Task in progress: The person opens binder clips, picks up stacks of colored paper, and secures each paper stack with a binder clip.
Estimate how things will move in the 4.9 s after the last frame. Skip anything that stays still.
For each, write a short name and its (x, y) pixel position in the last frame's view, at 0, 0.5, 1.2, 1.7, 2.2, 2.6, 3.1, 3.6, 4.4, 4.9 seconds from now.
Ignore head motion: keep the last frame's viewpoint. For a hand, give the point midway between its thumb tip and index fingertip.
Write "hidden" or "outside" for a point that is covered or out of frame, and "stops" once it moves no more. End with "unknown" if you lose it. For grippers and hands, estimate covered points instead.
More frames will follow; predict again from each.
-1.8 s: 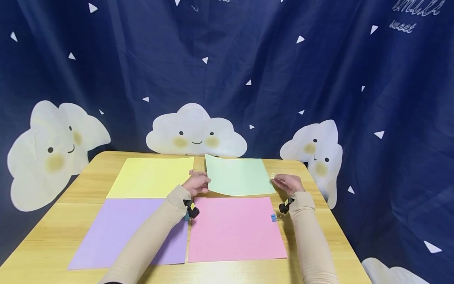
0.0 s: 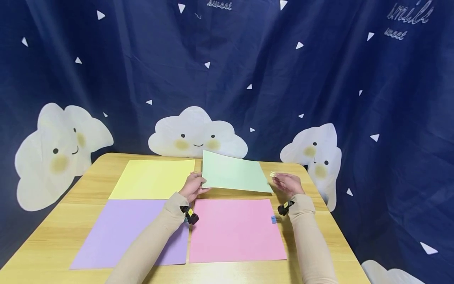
light green paper stack: (235, 174) (230, 173) (225, 170) (220, 170) (216, 170) (214, 170) (213, 176) stops
yellow binder clip: (272, 174) (271, 173) (270, 171) (266, 170) (263, 173) (262, 176) (261, 178) (260, 178) stops
left hand: (203, 177) (197, 178) (190, 178) (185, 179) (181, 179) (177, 180) (174, 184) stops
right hand: (274, 176) (273, 174) (271, 173) (268, 173) (266, 175) (264, 177) (264, 179) stops

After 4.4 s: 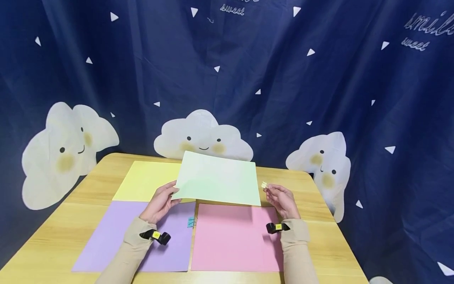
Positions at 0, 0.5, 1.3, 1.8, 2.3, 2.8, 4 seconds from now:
right hand: (268, 187) (267, 188) (266, 189) (267, 190) (266, 190) (264, 186) (258, 184)

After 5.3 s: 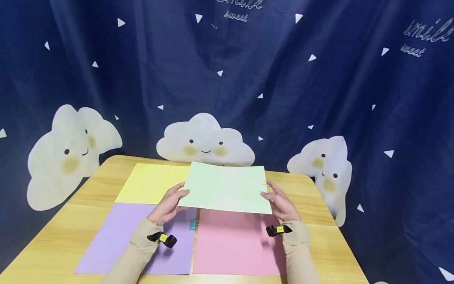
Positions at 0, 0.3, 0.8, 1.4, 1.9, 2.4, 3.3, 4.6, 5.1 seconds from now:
light green paper stack: (226, 188) (230, 185) (233, 181) (235, 178) (237, 178) (237, 182) (237, 188) stops
yellow binder clip: (265, 183) (267, 181) (271, 176) (271, 172) (271, 173) (270, 175) (268, 178) (269, 184) (269, 185)
left hand: (187, 188) (191, 183) (195, 179) (198, 176) (202, 177) (201, 181) (202, 186) stops
right hand: (264, 187) (266, 183) (269, 179) (270, 174) (270, 174) (269, 176) (267, 180) (270, 181) (271, 181)

